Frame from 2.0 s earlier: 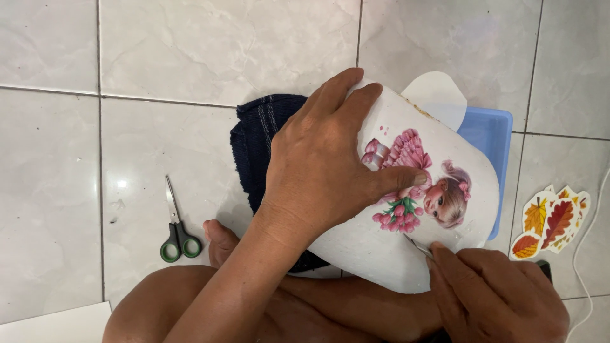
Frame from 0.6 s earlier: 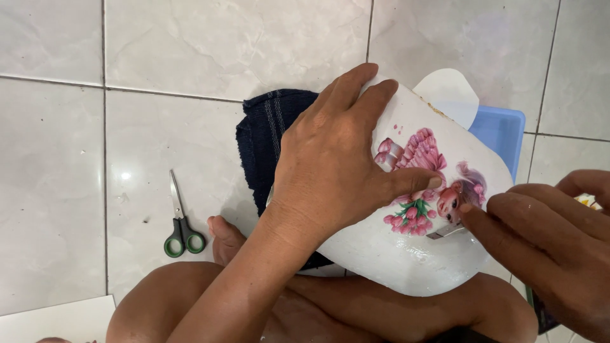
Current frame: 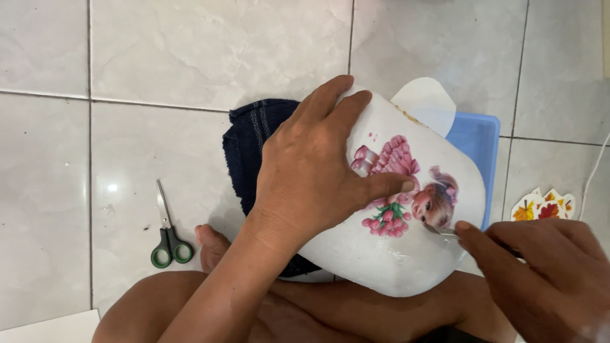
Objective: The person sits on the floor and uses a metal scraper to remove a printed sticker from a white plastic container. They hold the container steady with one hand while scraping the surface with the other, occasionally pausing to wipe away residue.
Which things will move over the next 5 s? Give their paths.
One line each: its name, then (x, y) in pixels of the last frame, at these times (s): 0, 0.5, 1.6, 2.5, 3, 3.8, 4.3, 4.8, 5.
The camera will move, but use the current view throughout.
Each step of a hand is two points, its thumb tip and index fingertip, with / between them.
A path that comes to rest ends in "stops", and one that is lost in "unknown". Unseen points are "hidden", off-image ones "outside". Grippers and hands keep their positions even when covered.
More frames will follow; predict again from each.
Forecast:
white plastic container with girl sticker: (381, 191) (383, 190) (384, 191) (380, 198) (379, 197) (350, 203) (349, 241) (353, 240) (345, 238)
metal utility knife scraper: (496, 248) (489, 255) (497, 274) (488, 279) (430, 295) (476, 145) (407, 116) (536, 210) (506, 180)
left hand: (405, 188)/(363, 103) (409, 184)/(365, 98) (413, 185)/(366, 98) (407, 186)/(368, 105) (355, 103)/(344, 69) (188, 191)/(241, 158) (187, 263)/(133, 209) (385, 241)/(404, 136) (373, 263)/(396, 133)
right hand: (492, 234)/(465, 233) (484, 239)/(460, 238) (479, 265)/(472, 258) (485, 275)/(486, 268) (453, 294)/(440, 278) (472, 158)/(457, 165) (411, 129)/(403, 143) (504, 204)/(472, 200) (469, 201)/(438, 201)

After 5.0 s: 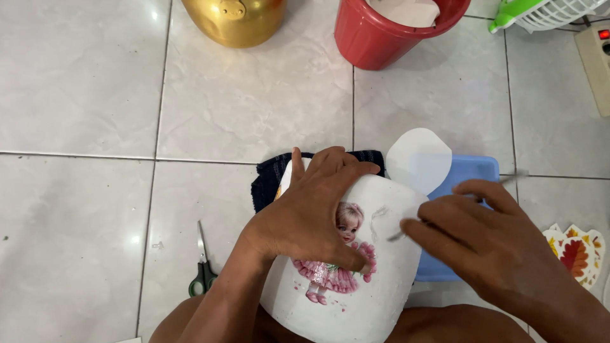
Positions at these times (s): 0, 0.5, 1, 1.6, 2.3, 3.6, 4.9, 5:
white plastic container with girl sticker: (341, 255) (341, 250) (345, 247) (351, 245) (349, 237) (346, 234) (339, 236) (339, 237)
metal utility knife scraper: (457, 204) (486, 269) (474, 244) (464, 211) (444, 203) (434, 195) (402, 182) (402, 183)
left hand: (363, 274)/(377, 173) (350, 244)/(378, 177) (350, 264)/(375, 171) (366, 264)/(380, 170) (364, 260)/(382, 167) (363, 254)/(381, 166) (375, 256)/(378, 168) (375, 254)/(378, 168)
right hand: (436, 223)/(408, 222) (467, 266)/(489, 224) (433, 236)/(428, 243) (428, 236)/(415, 239) (407, 232)/(404, 235) (397, 228)/(400, 230) (380, 224)/(386, 230) (379, 223)/(386, 228)

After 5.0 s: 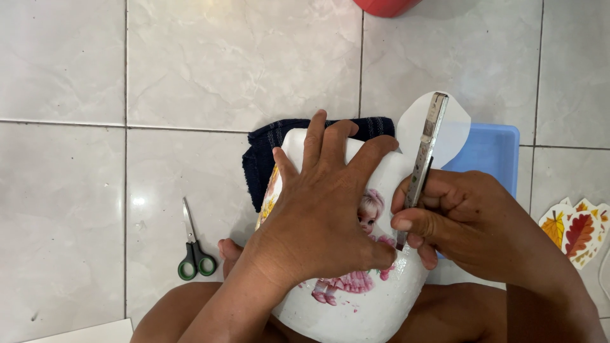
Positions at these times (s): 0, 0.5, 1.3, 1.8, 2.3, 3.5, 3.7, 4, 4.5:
white plastic container with girl sticker: (345, 236) (345, 236) (345, 238) (357, 241) (356, 236) stops
metal utility knife scraper: (422, 170) (408, 168) (445, 158) (448, 310) (488, 279) (503, 229) (500, 228) (498, 226) (495, 213)
right hand: (393, 218)/(400, 223) (386, 219)/(392, 230) (413, 206)/(416, 217) (432, 315)/(435, 277) (436, 278)/(444, 259) (439, 260)/(436, 252) (437, 257)/(435, 252) (435, 256)/(431, 249) (435, 249)/(436, 242)

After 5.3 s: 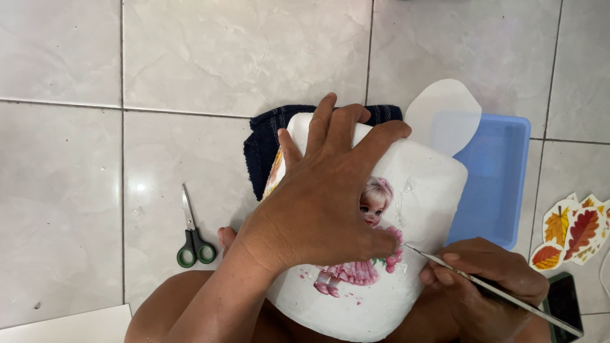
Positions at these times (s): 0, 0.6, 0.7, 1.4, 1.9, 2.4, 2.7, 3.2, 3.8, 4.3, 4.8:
metal utility knife scraper: (491, 288) (489, 290) (490, 292) (443, 301) (471, 293) (472, 294) (484, 295) (534, 251) (553, 228) (481, 317) (435, 311)
right hand: (439, 274)/(447, 259) (433, 273)/(441, 263) (434, 274)/(443, 262) (411, 282)/(431, 288) (437, 266)/(447, 265) (443, 262)/(447, 265) (452, 264)/(455, 257) (478, 212)/(476, 224) (485, 205)/(488, 223) (460, 325)/(462, 283) (424, 287)/(433, 285)

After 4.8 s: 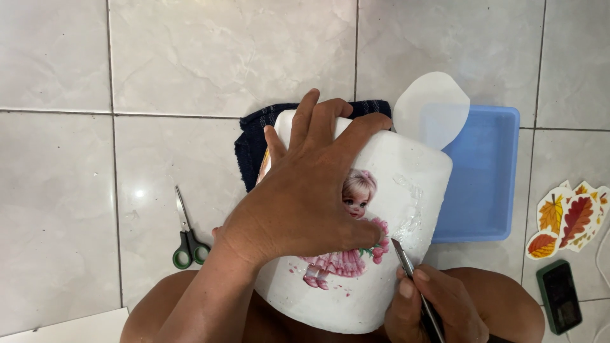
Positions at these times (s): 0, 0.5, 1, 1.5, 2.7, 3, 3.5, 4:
metal utility knife scraper: (423, 300) (413, 304) (411, 307) (511, 273) (487, 209) (485, 202) (497, 291) (446, 300)
right hand: (412, 277)/(420, 275) (394, 280)/(412, 278) (396, 284)/(412, 284) (477, 256)/(461, 254) (443, 222)/(428, 226) (440, 213)/(432, 220) (472, 289)/(471, 262) (422, 284)/(429, 271)

